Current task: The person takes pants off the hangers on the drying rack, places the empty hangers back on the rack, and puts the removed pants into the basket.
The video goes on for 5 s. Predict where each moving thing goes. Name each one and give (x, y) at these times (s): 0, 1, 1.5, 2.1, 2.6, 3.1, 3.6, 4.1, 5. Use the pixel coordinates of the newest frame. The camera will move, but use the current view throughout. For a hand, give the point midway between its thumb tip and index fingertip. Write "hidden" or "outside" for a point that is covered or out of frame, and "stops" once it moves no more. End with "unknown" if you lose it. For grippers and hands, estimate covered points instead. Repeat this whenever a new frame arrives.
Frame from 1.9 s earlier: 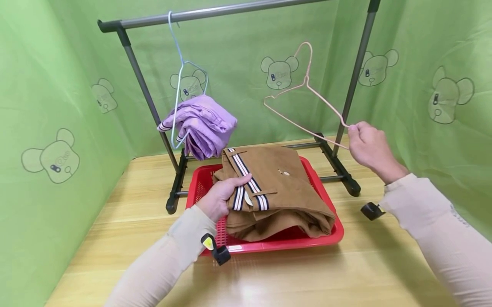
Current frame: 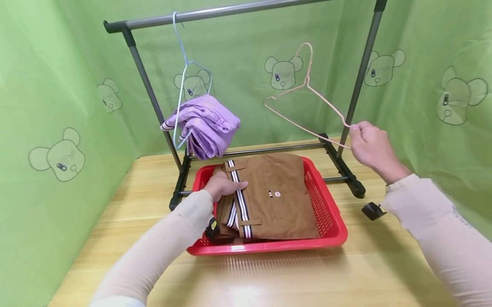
pink hanger: (309, 106) (308, 101) (304, 99) (305, 92) (305, 94) (309, 86) (311, 79) (313, 68) (311, 73)
left hand: (249, 182) (249, 188) (247, 192) (248, 192) (241, 192) (234, 185) (217, 169) (207, 174) (209, 189)
right hand: (362, 131) (362, 127) (359, 125) (363, 119) (367, 121) (370, 117) (375, 110) (379, 102) (370, 99)

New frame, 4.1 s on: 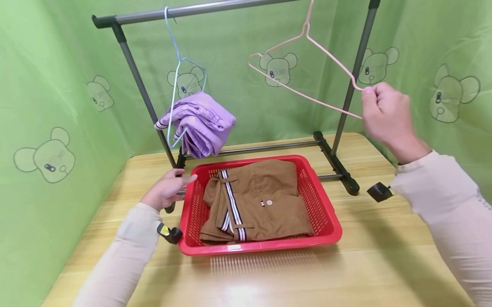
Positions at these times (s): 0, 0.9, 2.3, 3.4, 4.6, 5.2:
left hand: (204, 173) (205, 187) (206, 188) (206, 188) (206, 189) (199, 180)
right hand: (375, 96) (366, 93) (366, 105) (354, 135) (318, 169) (319, 170)

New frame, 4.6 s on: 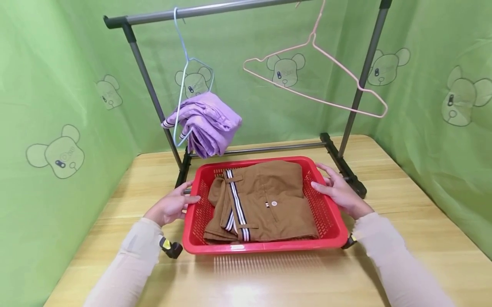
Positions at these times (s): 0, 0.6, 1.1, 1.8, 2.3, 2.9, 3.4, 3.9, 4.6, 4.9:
left hand: (210, 188) (204, 179) (180, 130) (195, 117) (194, 116) (192, 113) (189, 111) (188, 110) stops

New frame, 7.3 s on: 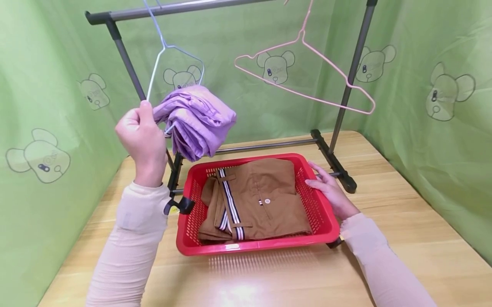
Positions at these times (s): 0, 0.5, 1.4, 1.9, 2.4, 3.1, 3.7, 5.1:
light blue hanger: (171, 74) (174, 82) (183, 91) (182, 91) (184, 92) (187, 92) (191, 92) (197, 95)
purple pants: (197, 120) (199, 128) (205, 135) (203, 134) (206, 136) (209, 135) (212, 136) (219, 136)
left hand: (162, 113) (164, 120) (172, 126) (173, 127) (175, 127) (179, 128) (182, 131) (189, 138)
right hand: (318, 170) (318, 169) (322, 164) (316, 150) (293, 143) (263, 143) (247, 134) (243, 127)

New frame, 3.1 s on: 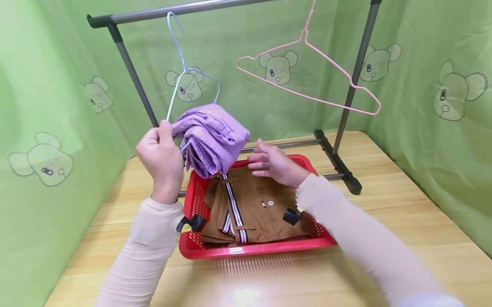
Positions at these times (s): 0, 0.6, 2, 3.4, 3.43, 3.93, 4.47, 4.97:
light blue hanger: (190, 95) (194, 95) (200, 97) (202, 97) (202, 97) (199, 98) (194, 99) (190, 99)
purple pants: (212, 138) (215, 139) (222, 139) (224, 134) (224, 134) (223, 129) (223, 126) (224, 123)
left hand: (182, 132) (185, 135) (192, 141) (196, 150) (195, 150) (193, 151) (191, 151) (188, 152)
right hand: (267, 145) (250, 136) (246, 129) (250, 122) (250, 121) (252, 118) (254, 116) (257, 113)

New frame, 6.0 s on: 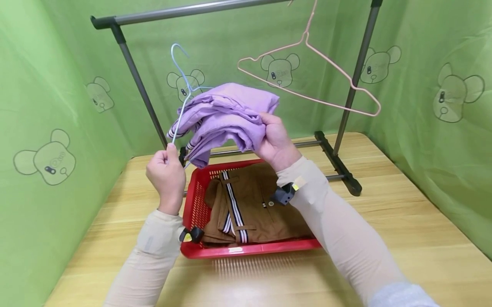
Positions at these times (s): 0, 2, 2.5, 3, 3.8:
light blue hanger: (188, 102) (181, 120) (176, 119) (173, 117) (168, 114)
purple pants: (228, 120) hidden (232, 139) (226, 145) (218, 153)
left hand: (187, 153) (180, 157) (177, 155) (175, 155) (168, 152)

